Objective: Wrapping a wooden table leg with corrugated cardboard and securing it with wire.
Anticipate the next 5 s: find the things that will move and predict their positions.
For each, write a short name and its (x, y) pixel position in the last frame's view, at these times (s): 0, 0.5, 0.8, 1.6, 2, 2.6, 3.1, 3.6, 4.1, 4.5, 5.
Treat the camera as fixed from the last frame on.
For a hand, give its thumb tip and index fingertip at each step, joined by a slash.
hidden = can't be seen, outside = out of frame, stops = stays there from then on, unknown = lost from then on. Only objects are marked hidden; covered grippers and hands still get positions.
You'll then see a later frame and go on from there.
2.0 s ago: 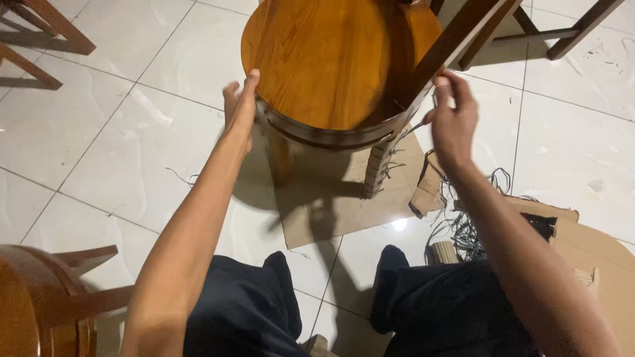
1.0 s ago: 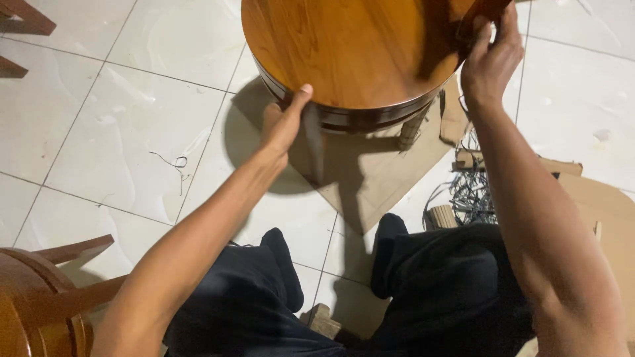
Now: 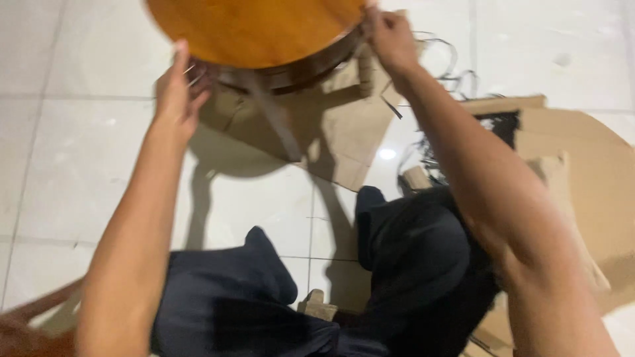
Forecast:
corrugated cardboard sleeve: (417, 179) (417, 179) (430, 213) (440, 274) (512, 163) (316, 151) (286, 147) (289, 131) (285, 128) (284, 128) (284, 133)
left hand: (180, 47)/(200, 56) (252, 129)/(252, 122) (302, 143)/(300, 134) (308, 173)/(312, 155) (466, 266)/(461, 142) (320, 177)/(319, 143) (285, 157)/(260, 138) (283, 142)/(278, 144) (287, 143)/(284, 146) (280, 131)/(266, 114) (275, 124)/(279, 121)
right hand: (370, 5)/(366, 35) (444, 215)/(440, 204) (451, 246)/(452, 241) (464, 279)/(448, 286) (517, 235)/(539, 180) (323, 171)/(326, 115) (288, 144)/(306, 121) (295, 120)/(309, 104) (274, 125)/(293, 118) (269, 130)/(297, 127) (276, 128)/(296, 137)

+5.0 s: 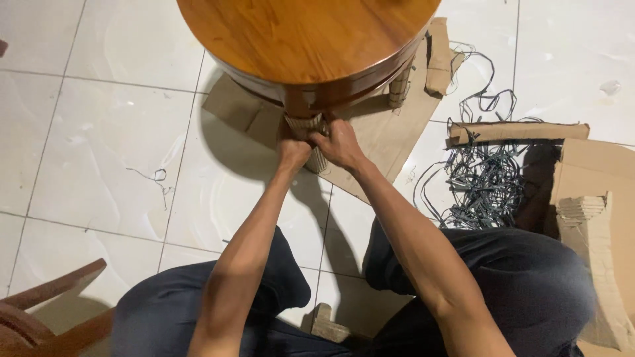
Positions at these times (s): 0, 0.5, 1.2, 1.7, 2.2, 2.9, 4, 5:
corrugated cardboard sleeve: (310, 137) (320, 132) (317, 134) (318, 131) (321, 139) (320, 139) (318, 146) (314, 153)
black tie strip: hidden hidden hidden hidden hidden hidden (363, 135) (324, 132)
left hand: (302, 128)/(306, 124) (312, 148)/(319, 156) (328, 148)/(322, 157) (306, 114)/(316, 117) (319, 155)/(318, 161) (308, 127)/(310, 122) (308, 123)/(309, 113) (307, 135)/(308, 122)
right hand: (307, 136)/(325, 146) (321, 138)/(343, 126) (323, 135)/(342, 121) (309, 139)/(331, 128) (309, 132)/(327, 135) (311, 133)/(325, 130) (365, 134)/(373, 118) (301, 137)/(318, 130)

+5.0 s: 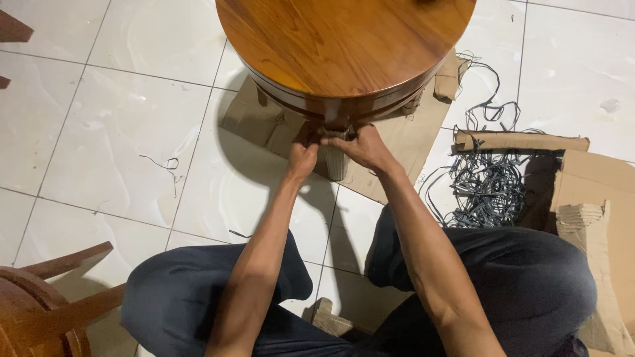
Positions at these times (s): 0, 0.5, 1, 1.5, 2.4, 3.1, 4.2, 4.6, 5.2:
black tie strip: (337, 138) (332, 137) (333, 135) (336, 140) (341, 148) (336, 153) (344, 142) (343, 143) (344, 137)
left hand: (319, 140)/(320, 128) (315, 122)/(302, 131) (306, 129)/(306, 121) (309, 131)/(319, 144) (324, 162)/(338, 169) (352, 161)/(358, 160) (340, 141)/(336, 156) (336, 142)/(339, 143) (315, 139)/(315, 142)
right hand: (319, 142)/(333, 136) (331, 144)/(335, 146) (329, 141)/(343, 151) (344, 145)/(352, 140) (347, 153)/(341, 148) (339, 156)/(332, 150) (353, 153)/(346, 147) (348, 148)/(345, 145) (375, 124)/(367, 130)

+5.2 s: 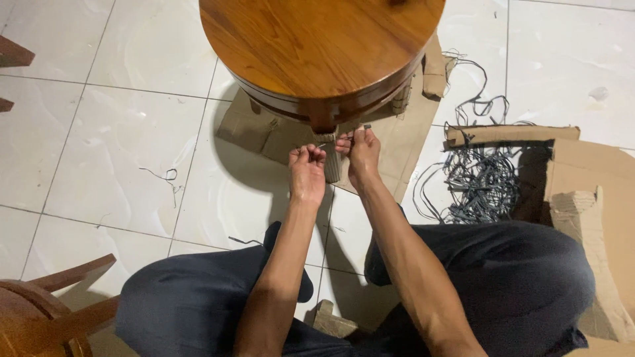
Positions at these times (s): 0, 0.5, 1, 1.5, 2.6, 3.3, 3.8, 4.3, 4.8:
left hand: (302, 146)/(302, 149) (311, 144)/(313, 150) (328, 144)/(326, 147) (326, 144)/(323, 148) (325, 143)/(325, 150) (327, 149)/(322, 150) (330, 149)/(329, 145) (319, 147)/(316, 148) (322, 153)/(312, 148)
right hand: (360, 127)/(353, 134) (350, 122)/(347, 121) (353, 116)/(348, 116) (339, 138)/(340, 140) (332, 149)/(331, 148) (334, 142)/(332, 146) (334, 143)/(332, 145) (345, 136)/(342, 141) (362, 150)/(360, 153)

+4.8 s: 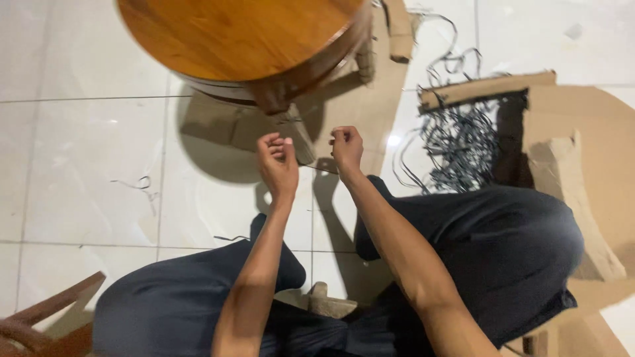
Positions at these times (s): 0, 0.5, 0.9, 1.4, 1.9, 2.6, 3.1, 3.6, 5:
black tie strip: hidden (406, 159) (385, 105) (309, 116) (305, 128) (292, 146) (301, 157) (299, 166) (307, 151)
left hand: (290, 140)/(278, 137) (308, 159)/(302, 152) (292, 162)/(286, 155) (267, 141)/(267, 134) (272, 139)/(269, 143) (285, 149)/(289, 149) (289, 149)/(289, 150) (283, 144)/(287, 151) (288, 147)/(286, 141)
right hand: (335, 129)/(334, 132) (392, 170)/(395, 170) (379, 106)/(378, 99) (310, 113)/(301, 107) (314, 128)/(310, 131) (285, 176)/(278, 179) (306, 163)/(298, 156) (302, 173)/(287, 176) (344, 68)/(338, 75)

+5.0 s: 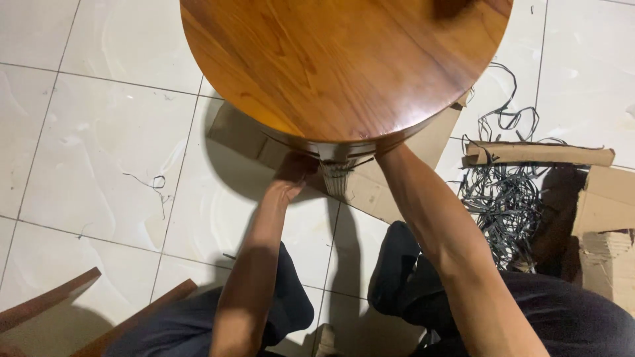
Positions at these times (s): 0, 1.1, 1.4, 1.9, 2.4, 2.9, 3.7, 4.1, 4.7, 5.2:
black tie strip: (337, 176) (325, 186) (343, 160) (338, 170) (336, 184) (337, 195) (330, 187) (324, 189) (329, 181) (329, 182)
left hand: (316, 165)/(314, 157) (310, 182)/(311, 186) (282, 165)/(289, 168) (280, 136)/(286, 139) (306, 178)/(317, 179) (333, 202)/(353, 192) (313, 198)/(309, 188) (330, 204)/(332, 202) (315, 184)/(326, 177) (321, 183)/(320, 177)
right hand: (399, 98)/(390, 104) (336, 193)/(331, 194) (384, 164)/(369, 166) (396, 132)/(389, 133) (353, 198)/(344, 202) (339, 212)/(334, 216) (342, 186)/(339, 184) (335, 193)/(330, 189) (334, 188)/(334, 187) (335, 193)/(337, 190)

